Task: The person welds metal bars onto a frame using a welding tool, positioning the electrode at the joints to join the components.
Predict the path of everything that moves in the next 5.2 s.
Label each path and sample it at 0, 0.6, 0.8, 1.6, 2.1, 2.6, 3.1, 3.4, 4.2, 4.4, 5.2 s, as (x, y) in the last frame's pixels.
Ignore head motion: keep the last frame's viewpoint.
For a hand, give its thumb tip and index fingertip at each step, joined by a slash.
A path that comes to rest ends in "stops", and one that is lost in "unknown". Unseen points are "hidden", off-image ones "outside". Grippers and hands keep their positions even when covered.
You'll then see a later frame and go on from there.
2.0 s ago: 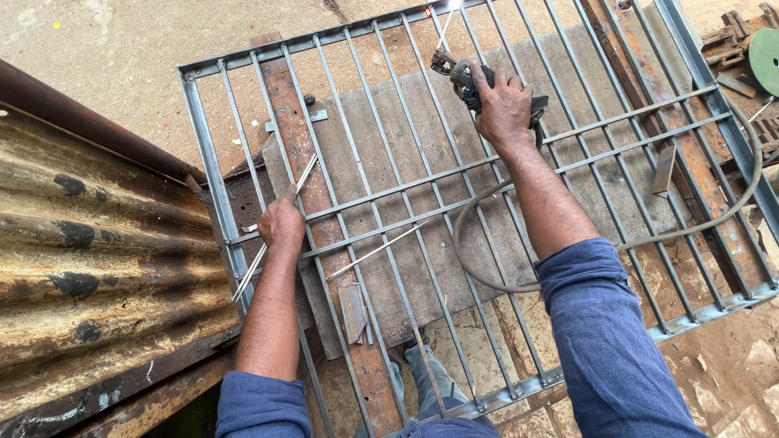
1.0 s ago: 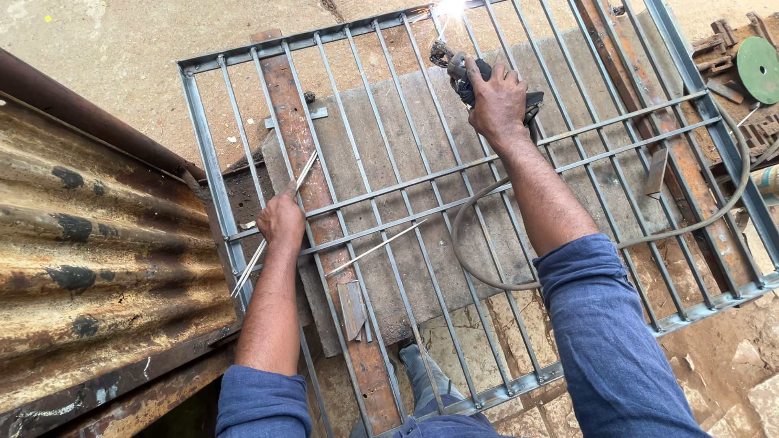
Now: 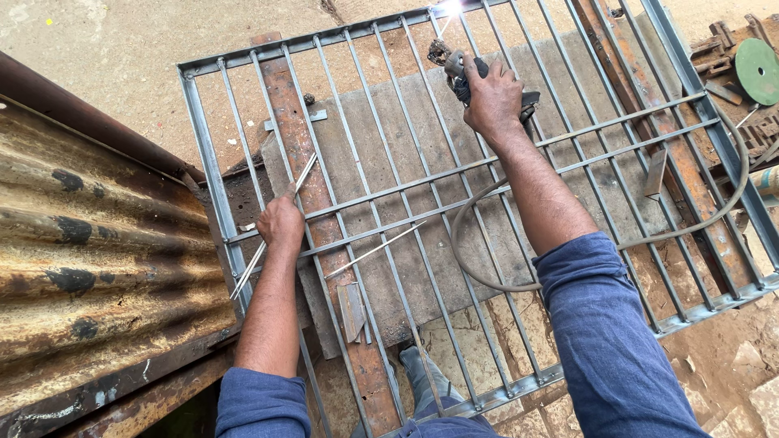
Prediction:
black electrode holder with cable: (460, 75) (461, 76) (462, 75) (468, 73) (480, 65) (481, 68) (483, 66) (481, 65) (489, 62) stops
pair of welding rods: (274, 225) (272, 227) (272, 226) (283, 197) (277, 213) (277, 212) (278, 214) (271, 212) (285, 201) (288, 198) (279, 187)
partly used welding electrode: (444, 26) (443, 25) (443, 25) (444, 21) (461, 10) (464, 11) (465, 11) (463, 11) (471, 8) stops
left hand: (288, 211)/(291, 188) (287, 212)/(288, 188) (288, 215)/(287, 189) (314, 179)/(285, 177) (300, 197)/(285, 198) (282, 193)/(280, 198) (286, 205)/(279, 206) (299, 196)/(278, 198) (261, 179)/(286, 173) (263, 178)/(280, 169) (221, 198)/(272, 146)
right hand: (480, 107)/(467, 55) (479, 110)/(469, 56) (479, 110)/(471, 56) (482, 109)/(474, 53) (498, 100)/(489, 45) (498, 101)/(487, 49) (501, 95)/(490, 49) (500, 95)/(488, 48) (505, 95)/(497, 42) stops

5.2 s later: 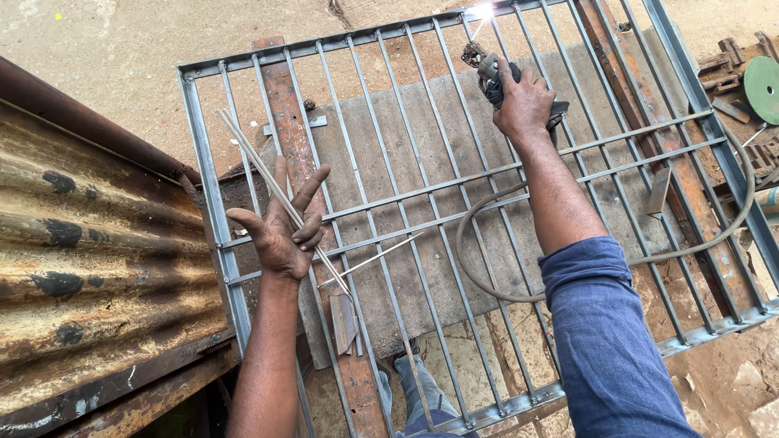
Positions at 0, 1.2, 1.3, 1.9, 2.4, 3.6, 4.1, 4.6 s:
black electrode holder with cable: (492, 77) (492, 78) (490, 77) (499, 70) (493, 67) (494, 64) (491, 54) (494, 52)
pair of welding rods: (285, 203) (285, 216) (281, 227) (273, 249) (283, 244) (288, 249) (293, 255) (286, 279)
partly used welding electrode: (478, 28) (478, 28) (475, 19) (481, 18) (476, 17) (479, 14) (480, 8) (483, 5)
left hand: (227, 216)/(278, 162) (304, 209)/(282, 199) (300, 219)/(279, 211) (291, 243)/(274, 235) (299, 238)/(284, 232) (301, 238)/(291, 236) (304, 244)/(293, 241) (295, 264)/(288, 262)
right hand: (507, 113)/(505, 61) (507, 111)/(502, 59) (507, 108)/(498, 57) (520, 95)/(506, 51) (516, 93)/(501, 51) (514, 96)/(504, 48) (505, 90)/(503, 36) (506, 88)/(506, 31)

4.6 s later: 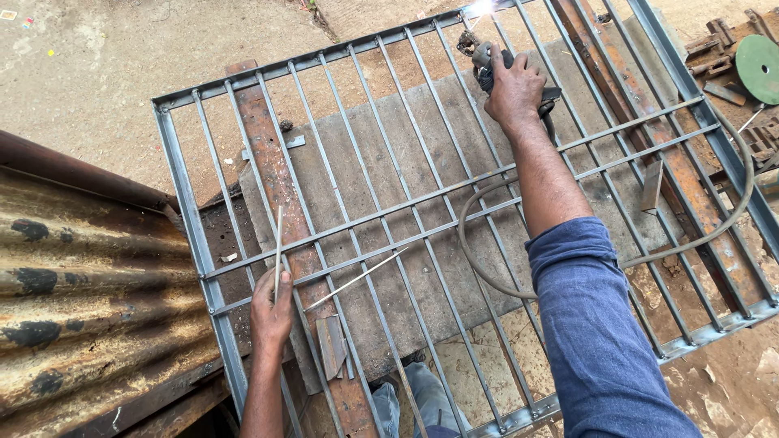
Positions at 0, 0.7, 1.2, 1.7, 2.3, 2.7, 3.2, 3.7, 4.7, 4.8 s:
black electrode holder with cable: (487, 66) (502, 72) (508, 76) (530, 70) (534, 71) (529, 77) (536, 75) (543, 70) (540, 70) (535, 69)
pair of welding rods: (276, 290) (310, 272) (333, 271) (332, 306) (328, 300) (323, 291) stops
partly used welding electrode: (476, 21) (491, 30) (499, 31) (520, 24) (521, 27) (518, 29) (524, 27) (533, 30) (529, 30) (525, 29)
left hand: (287, 274)/(283, 272) (307, 263)/(303, 256) (324, 267)/(318, 261) (335, 308)/(332, 299) (335, 305)/(328, 285) (336, 308)/(320, 285) (342, 303)/(321, 282) (349, 295)/(324, 274) (361, 280)/(334, 259) (370, 265)/(341, 243)
right hand: (500, 100)/(499, 45) (507, 107)/(516, 49) (516, 112)/(521, 56) (545, 99)/(540, 51) (549, 100)/(541, 54) (546, 103)/(537, 59) (552, 102)/(543, 58) (553, 104)/(555, 53) (551, 105)/(552, 51) (545, 104)/(548, 50)

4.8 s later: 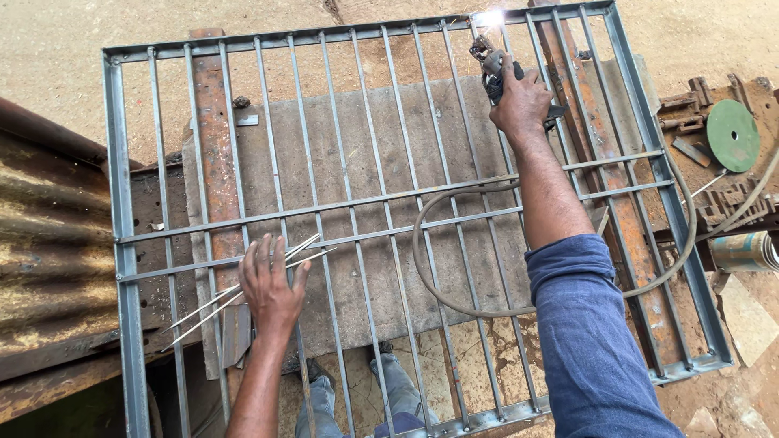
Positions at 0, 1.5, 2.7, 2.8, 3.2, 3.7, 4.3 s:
black electrode holder with cable: (495, 73) (608, 297) (549, 395) (534, 382) (525, 397) (510, 394) (489, 388)
long welding electrode: (287, 266) (287, 266) (403, 303) (405, 322) (418, 349) (407, 393) (392, 397)
left hand: (307, 266)/(278, 241) (335, 302)/(329, 285) (413, 289)/(412, 286) (428, 307)/(425, 301) (420, 321)/(428, 314) (417, 358)/(422, 340) (426, 377)/(420, 361)
right hand: (503, 111)/(509, 55) (635, 310)/(610, 274) (570, 393)/(531, 373) (555, 385)/(521, 366) (546, 401)/(511, 385) (523, 405)/(495, 390) (490, 415)/(481, 389)

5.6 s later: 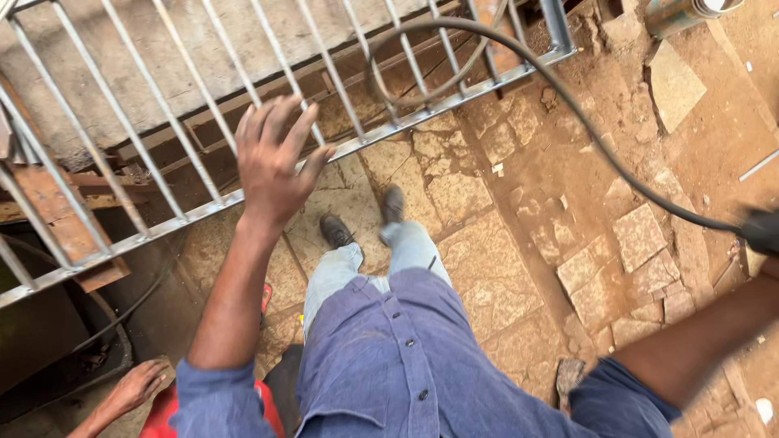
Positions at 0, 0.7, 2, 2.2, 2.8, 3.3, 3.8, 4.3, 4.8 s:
black electrode holder with cable: (762, 231) (666, 193) (563, 154) (571, 159) (606, 251) (692, 306) (728, 174) outside outside
long welding electrode: hidden (648, 84) (606, 59) (627, 61) hidden hidden hidden hidden outside
left hand: (338, 155)/(315, 113) (439, 101)/(418, 70) (400, 139)/(391, 125) (394, 168)/(385, 155) (383, 278)/(369, 262) (395, 340)/(388, 323) (289, 342)/(280, 326) (153, 293)/(132, 275) (78, 179)/(44, 149)
right hand: (661, 204)/(678, 181) (639, 213)/(666, 179) (530, 164)/(580, 150) (536, 167)/(591, 158) (611, 261)/(624, 237) (725, 295)/(706, 265) outside outside outside

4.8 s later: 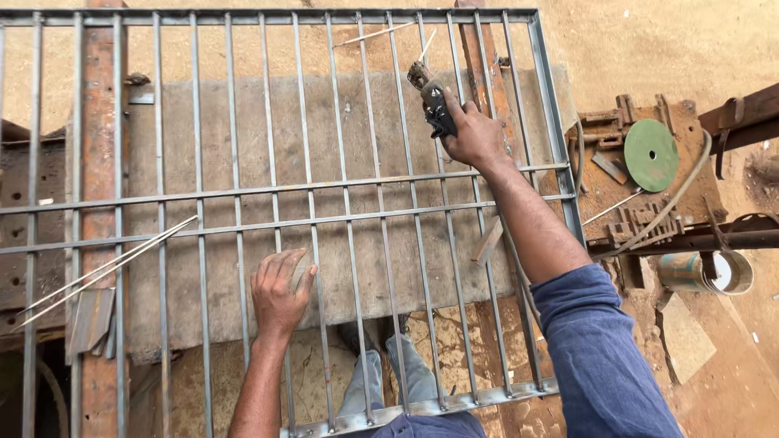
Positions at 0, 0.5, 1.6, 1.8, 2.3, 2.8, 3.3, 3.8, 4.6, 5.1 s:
black electrode holder with cable: (435, 105) (438, 90) (440, 73) (442, 73) (447, 73) (446, 72) (448, 67) (446, 67) (461, 75) (461, 73)
long welding electrode: (427, 46) (432, 29) (446, 16) (447, 17) (448, 16) (446, 14) (446, 8) (443, 8) (462, 17) (463, 16)
left hand: (313, 269)/(301, 252) (335, 234)/(320, 214) (359, 150)/(302, 119) (358, 151)/(301, 120) (357, 151)/(302, 123) (356, 152)/(301, 123) (354, 151)/(299, 124) stops
right hand: (452, 140)/(449, 86) (460, 121)/(449, 73) (444, 112)/(458, 59) (445, 113)/(461, 58) (447, 111)/(468, 60) (445, 109)/(467, 56) (446, 104)/(468, 52) (448, 104)/(467, 50) (470, 113)/(477, 61) (473, 109)/(474, 60)

